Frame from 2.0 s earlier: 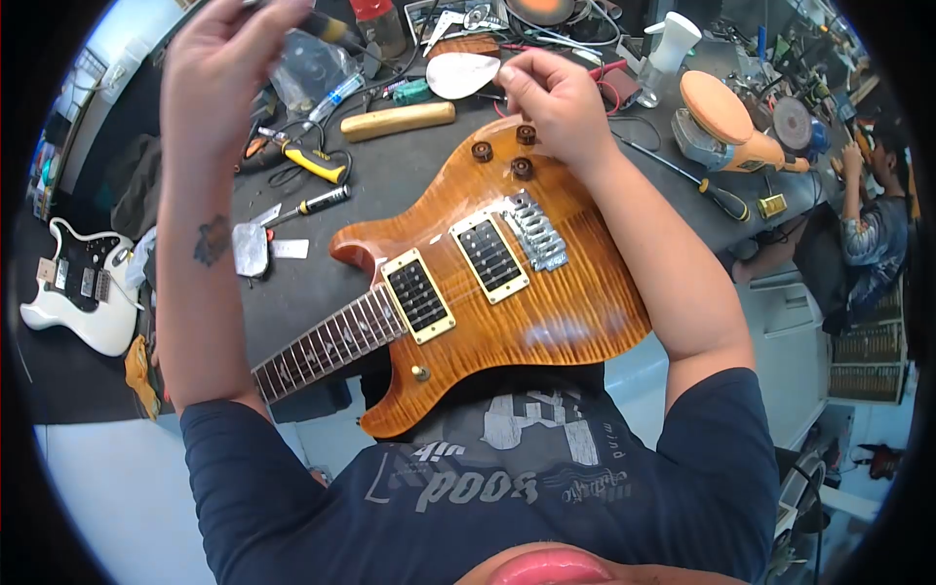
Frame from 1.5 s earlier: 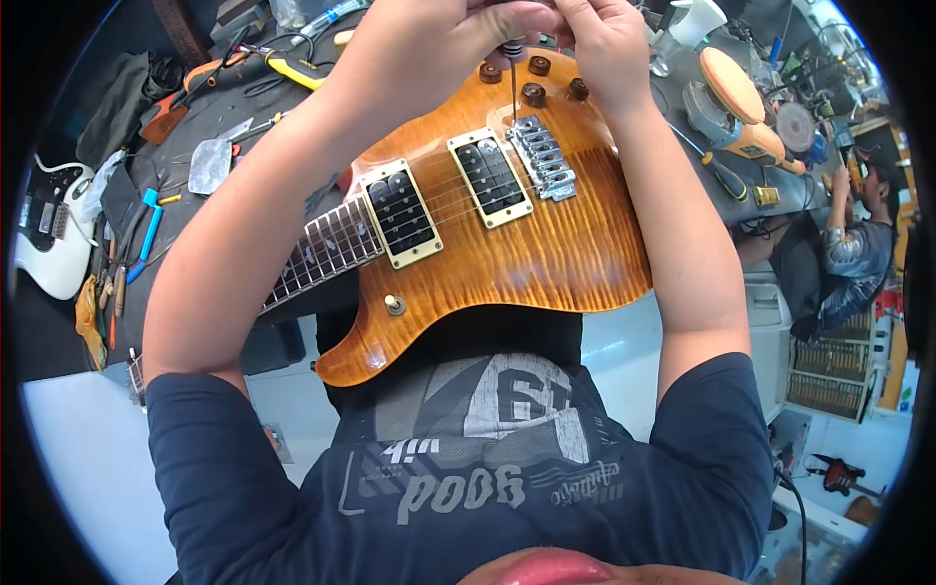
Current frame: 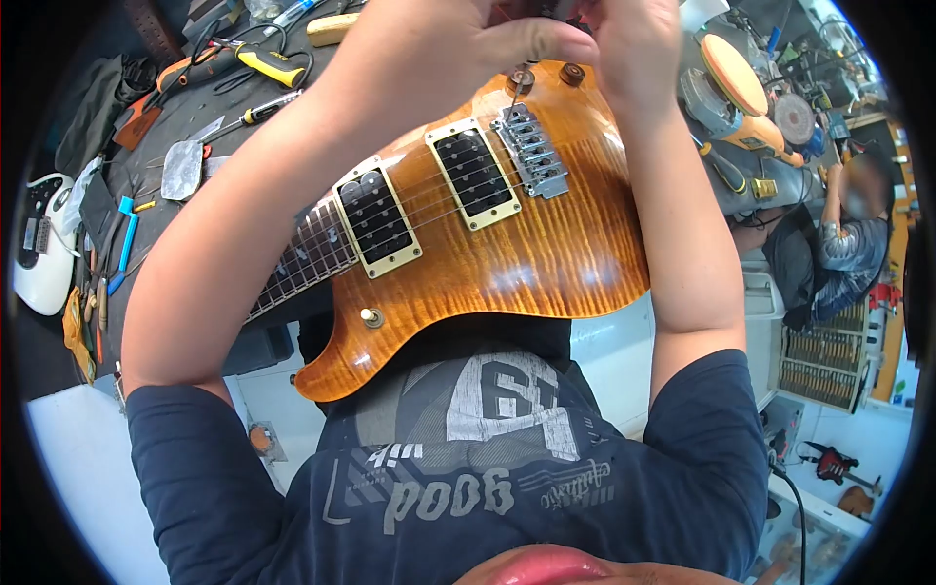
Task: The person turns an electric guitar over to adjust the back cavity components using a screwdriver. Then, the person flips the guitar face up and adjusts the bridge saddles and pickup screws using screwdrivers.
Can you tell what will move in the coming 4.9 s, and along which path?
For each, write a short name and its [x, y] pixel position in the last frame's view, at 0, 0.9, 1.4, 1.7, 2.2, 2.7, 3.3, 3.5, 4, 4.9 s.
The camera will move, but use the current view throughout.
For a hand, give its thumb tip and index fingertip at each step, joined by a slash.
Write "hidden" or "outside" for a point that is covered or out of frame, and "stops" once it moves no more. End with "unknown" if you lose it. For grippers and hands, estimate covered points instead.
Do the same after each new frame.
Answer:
grey hex driver with yellow ring: [524, 70] [544, 38] [547, 34] [537, 34] [537, 38] [547, 41] [546, 42] [547, 39] [545, 21] [542, 47]
left hand: [605, 47]/[589, 20] [537, 89]/[544, 75] [536, 84]/[542, 77] [536, 85]/[524, 78] [544, 90]/[521, 81] [527, 87]/[546, 93] [532, 89]/[537, 85] [534, 86]/[543, 91] [538, 72]/[544, 78] [533, 91]/[537, 92]
right hand: outside outside outside outside outside outside outside outside outside [615, 24]/outside

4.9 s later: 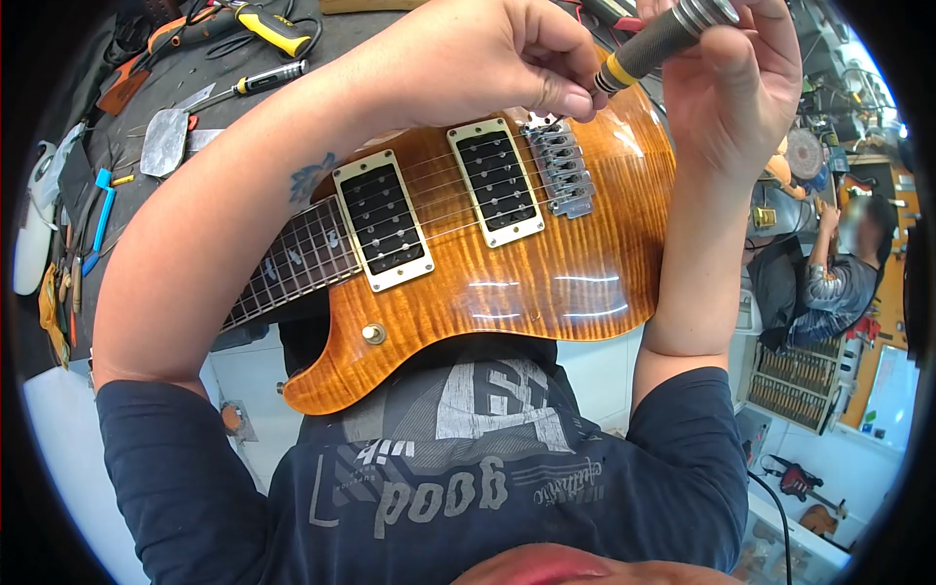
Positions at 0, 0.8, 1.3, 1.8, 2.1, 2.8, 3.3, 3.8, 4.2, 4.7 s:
grey hex driver with yellow ring: [622, 69] [626, 60] [622, 63] [626, 70] [622, 73] [628, 75] [628, 74] [586, 100] [657, 98] [658, 126]
left hand: [590, 109]/[591, 110] [589, 118]/[583, 112] [595, 116]/[583, 110] [603, 117]/[600, 120] [591, 119]/[575, 113] [593, 118]/[596, 102] [603, 114]/[608, 105] [615, 90]/[610, 79] [624, 156]/[605, 141] [619, 174]/[606, 159]
right hand: [736, 88]/outside [769, 70]/outside [784, 91]/outside [748, 77]/outside [770, 79]/outside [836, 94]/outside [825, 72]/outside [842, 81]/outside [848, 112]/outside [815, 167]/[741, 37]

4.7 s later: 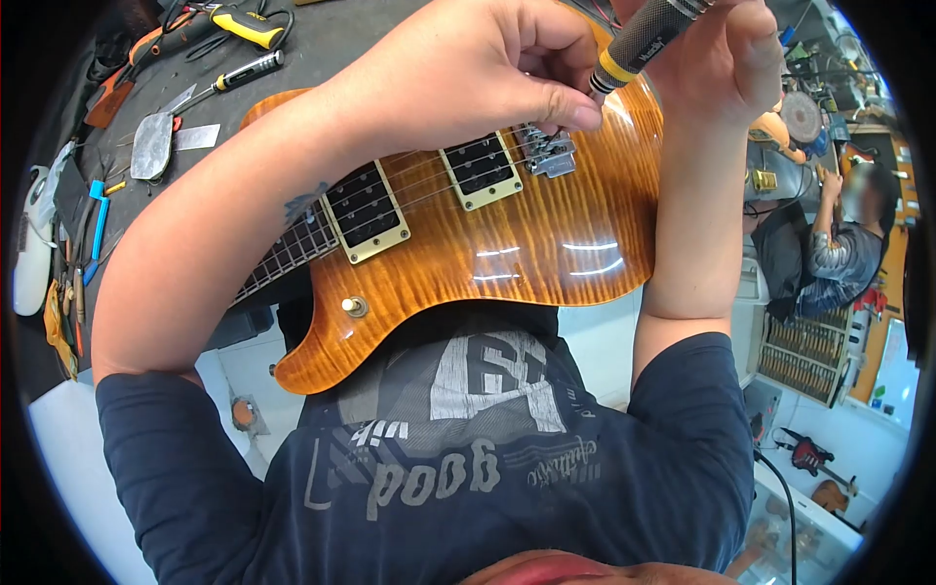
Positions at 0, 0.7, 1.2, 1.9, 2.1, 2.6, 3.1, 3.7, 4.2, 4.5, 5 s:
grey hex driver with yellow ring: [619, 64] [618, 68] [619, 81] [627, 81] [626, 88] [628, 88] [641, 77] [635, 89] [630, 109] stops
left hand: [589, 123]/[574, 109] [598, 134]/[579, 116] [600, 133]/[585, 114] [591, 126]/[578, 119] [601, 128]/[597, 135] [590, 130]/[576, 126] [593, 139]/[579, 128] [600, 142]/[582, 134] [593, 152]/[579, 141] [602, 164]/[580, 139] [605, 155]/[585, 148]
right hand: [796, 88]/outside [745, 26]/outside [793, 72]/outside unknown

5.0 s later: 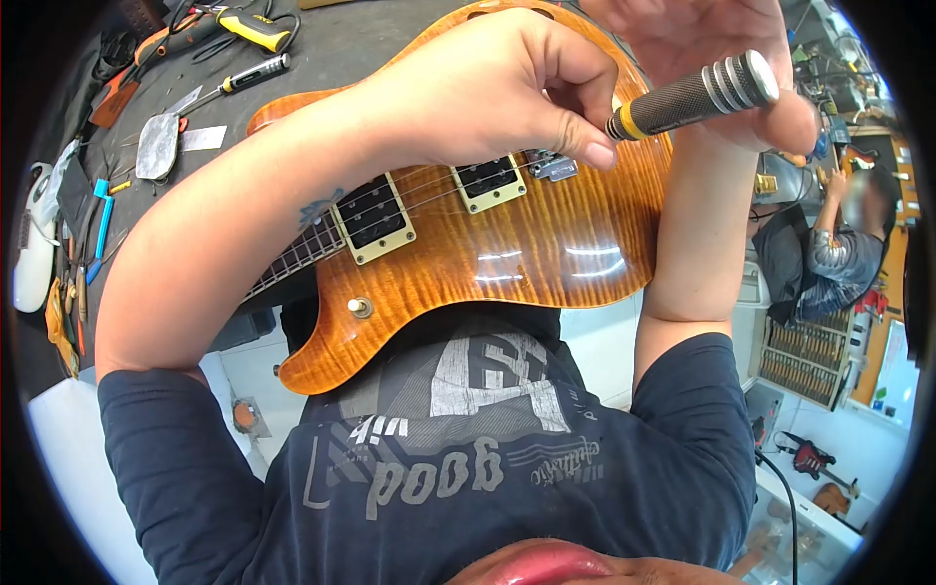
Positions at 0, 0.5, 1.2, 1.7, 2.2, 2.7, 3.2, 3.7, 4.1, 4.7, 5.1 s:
grey hex driver with yellow ring: [633, 120] [631, 108] [624, 92] [630, 106] [638, 105] [631, 85] [751, 46] [718, 20] [636, 35] outside outside
left hand: [605, 160]/[586, 153] [601, 154]/[586, 147] [600, 145]/[587, 148] [607, 142]/[600, 148] [605, 164]/[599, 149] [583, 141]/[594, 140] [511, 166]/[553, 164] [549, 68]/[554, 73] [578, 121]/[577, 111] [574, 75]/[573, 73] [554, 57]/[562, 51]
right hand: [837, 152]/outside [750, 108]/[715, 26] [742, 60]/outside [760, 72]/outside [728, 171]/[713, 47] [756, 98]/[670, 12] unknown

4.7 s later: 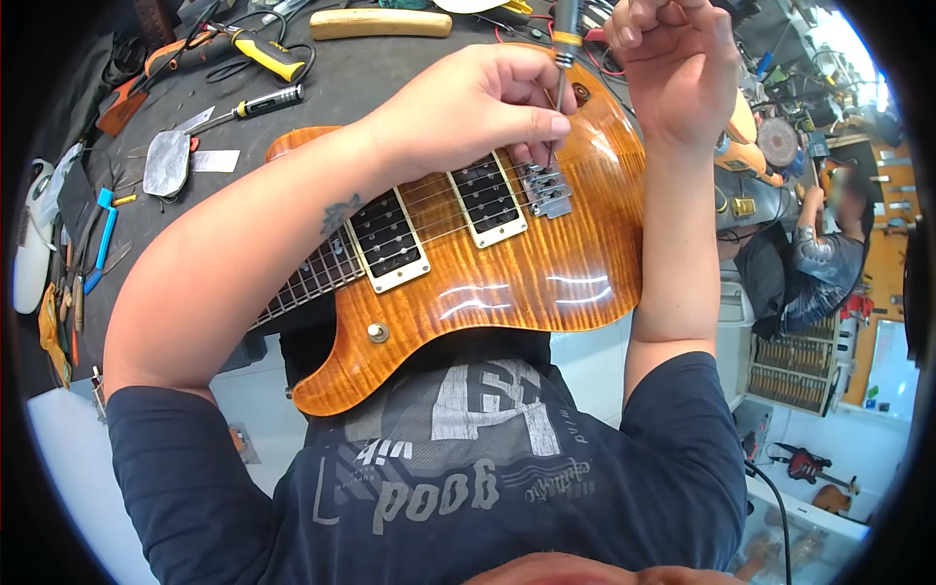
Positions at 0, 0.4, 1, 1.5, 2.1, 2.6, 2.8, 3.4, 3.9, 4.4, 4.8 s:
grey hex driver with yellow ring: [566, 39] [553, 25] [538, 14] outside [507, 1] [517, 3] [525, 8] [523, 9] [508, 2] [435, 10] [362, 28]
left hand: [574, 124]/[571, 121] [556, 106]/[561, 99] [548, 88]/[556, 83] [528, 62]/[538, 57] [528, 60]/[539, 54] [519, 58]/[524, 49] [524, 60]/[531, 53] [522, 62]/[531, 57] [525, 58]/[534, 58] [408, 22]/[412, 19] [234, 69]/[251, 53]
right hand: [726, 20]/outside [416, 509]/[415, 490] [713, 373]/[714, 359] [559, 201]/[531, 130] [554, 197]/[529, 137] [535, 248]/[548, 228] outside outside [633, 491]/[616, 458] [551, 196]/[566, 196] [536, 218]/[546, 202]

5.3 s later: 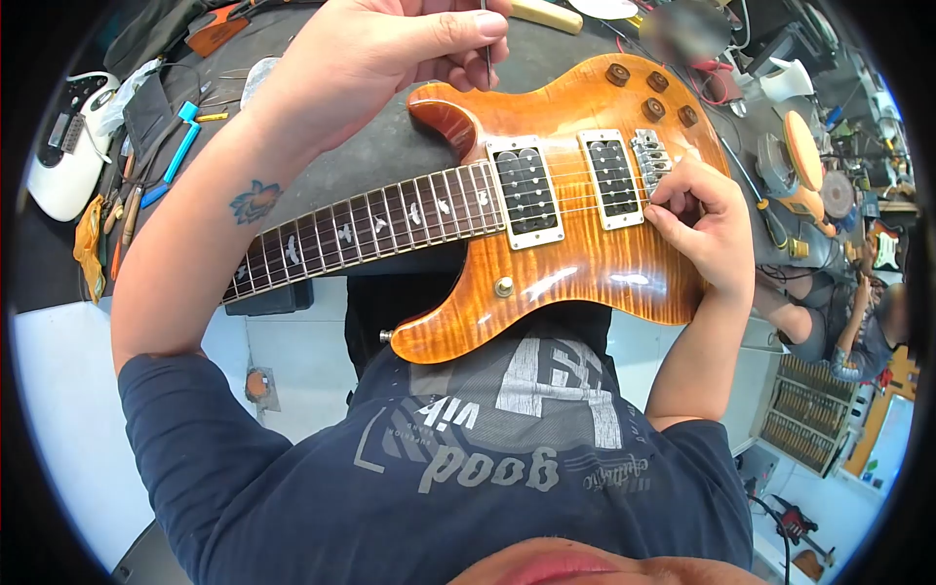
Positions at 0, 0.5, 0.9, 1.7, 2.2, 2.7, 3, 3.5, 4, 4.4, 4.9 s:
grey hex driver with yellow ring: [484, 18] [499, 34] [506, 36] outside [652, 37] outside [332, 86] [292, 124] [373, 137] stops
long screwdriver with black and yellow handle: [760, 202] [760, 202] [760, 202] [760, 202] [760, 202] [760, 202] [760, 202] [761, 212] [876, 232] [692, 34] [665, 32]
left hand: [486, 20]/[495, 13] [501, 41]/[508, 34] [505, 53]/[505, 46] [474, 66]/[471, 58] [625, 111]/[621, 99] [518, 73]/[516, 65] [273, 126]/[278, 114] [247, 143]/[245, 124] [430, 29]/outside [660, 107]/[676, 91] [632, 101]/[641, 84]
right hand: [656, 217]/[664, 205] [638, 217]/[642, 154] [612, 249]/[634, 140] [630, 239]/[660, 135] [634, 237]/[660, 139] [723, 214]/[728, 162] [779, 239]/[787, 224] [770, 242]/[783, 232] unknown

